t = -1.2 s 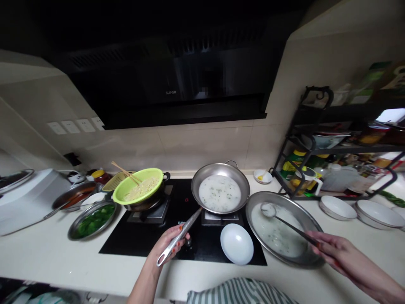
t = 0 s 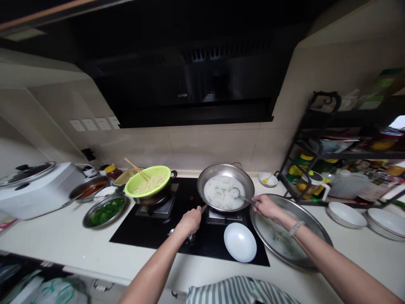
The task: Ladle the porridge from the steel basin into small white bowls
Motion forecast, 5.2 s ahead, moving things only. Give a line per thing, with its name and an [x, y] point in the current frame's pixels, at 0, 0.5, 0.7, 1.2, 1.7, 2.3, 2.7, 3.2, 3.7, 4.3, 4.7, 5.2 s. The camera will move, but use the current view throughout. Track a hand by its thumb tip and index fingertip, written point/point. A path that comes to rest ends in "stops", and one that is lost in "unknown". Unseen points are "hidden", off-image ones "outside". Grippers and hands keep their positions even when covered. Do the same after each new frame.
steel ladle: [249, 200] [252, 200] [253, 201] [269, 204] [302, 236] [272, 208] [251, 202] [247, 204] [253, 204] [256, 206] [266, 206] [303, 236]
right hand: [255, 206]/[252, 207] [261, 206]/[257, 202] [263, 207]/[260, 202] [289, 214]/[281, 208] [323, 254]/[313, 247] [291, 227]/[281, 216] [261, 211]/[254, 209] [258, 211]/[255, 212] [265, 211]/[260, 206] [266, 213]/[263, 208] [282, 217]/[275, 209] [323, 253]/[312, 244]

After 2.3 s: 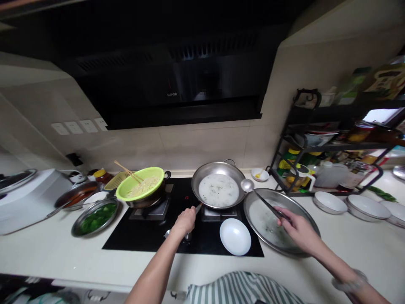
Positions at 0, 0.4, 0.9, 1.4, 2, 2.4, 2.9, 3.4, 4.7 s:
steel ladle: [264, 201] [244, 197] [240, 199] [246, 199] [249, 200] [258, 199] [292, 225] [296, 222] [244, 198]
right hand: [281, 218]/[272, 208] [254, 205]/[247, 203] [251, 205]/[248, 206] [257, 204]/[253, 200] [259, 207]/[255, 202] [273, 209]/[267, 202] [310, 240]/[301, 232] [311, 238]/[305, 231] [253, 203]/[249, 199]

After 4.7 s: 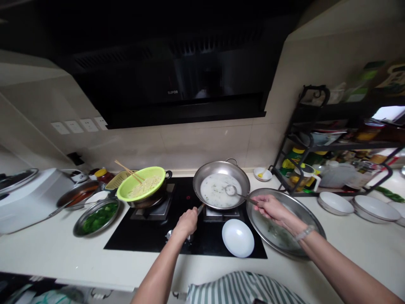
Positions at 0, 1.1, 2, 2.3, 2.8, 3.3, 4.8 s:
steel ladle: [247, 198] hidden [289, 212] [250, 198] [242, 195] [248, 201] [299, 232]

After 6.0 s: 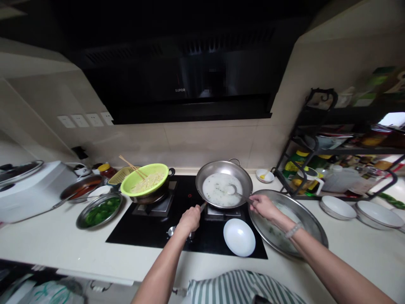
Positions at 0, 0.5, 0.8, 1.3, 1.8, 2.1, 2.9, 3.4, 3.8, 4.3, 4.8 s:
steel ladle: [243, 196] [250, 201] [253, 204] [256, 205] [272, 208] [295, 230] [285, 210] [241, 194] [242, 196] [249, 201] [253, 205]
right hand: [251, 205]/[245, 201] [261, 209]/[257, 205] [263, 210]/[260, 207] [268, 214]/[264, 209] [290, 220]/[283, 213] [312, 247]/[302, 240] [300, 228]/[296, 219] [249, 204]/[242, 198] [249, 202]/[244, 198] [257, 207]/[255, 203] [263, 212]/[259, 208]

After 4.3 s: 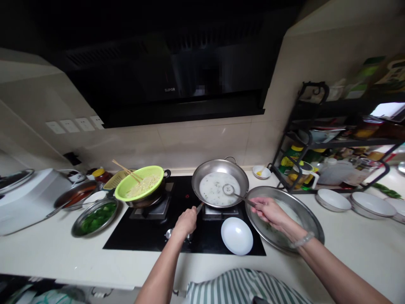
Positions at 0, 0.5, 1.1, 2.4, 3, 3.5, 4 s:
steel ladle: [245, 199] [249, 203] [253, 205] [280, 210] [231, 197] [240, 199] [245, 202]
right hand: [253, 205]/[251, 202] [259, 210]/[255, 206] [266, 214]/[261, 208] [294, 228]/[290, 219] [241, 205]/[234, 204] [248, 205]/[245, 202] [252, 208]/[252, 207]

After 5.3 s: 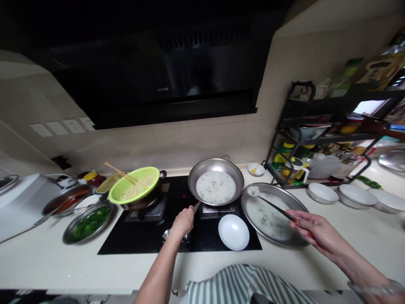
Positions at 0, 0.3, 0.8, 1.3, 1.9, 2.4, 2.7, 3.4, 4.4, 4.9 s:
steel ladle: [277, 208] [290, 221] [291, 222] [242, 191] [235, 192] [240, 197] [244, 200] hidden [254, 200] [229, 198]
right hand: [291, 218]/[285, 213] [304, 240]/[296, 231] [305, 235]/[301, 229] [252, 200]/[244, 194] [244, 196]/[239, 193] [251, 204]/[248, 200] [256, 207]/[252, 203] unknown

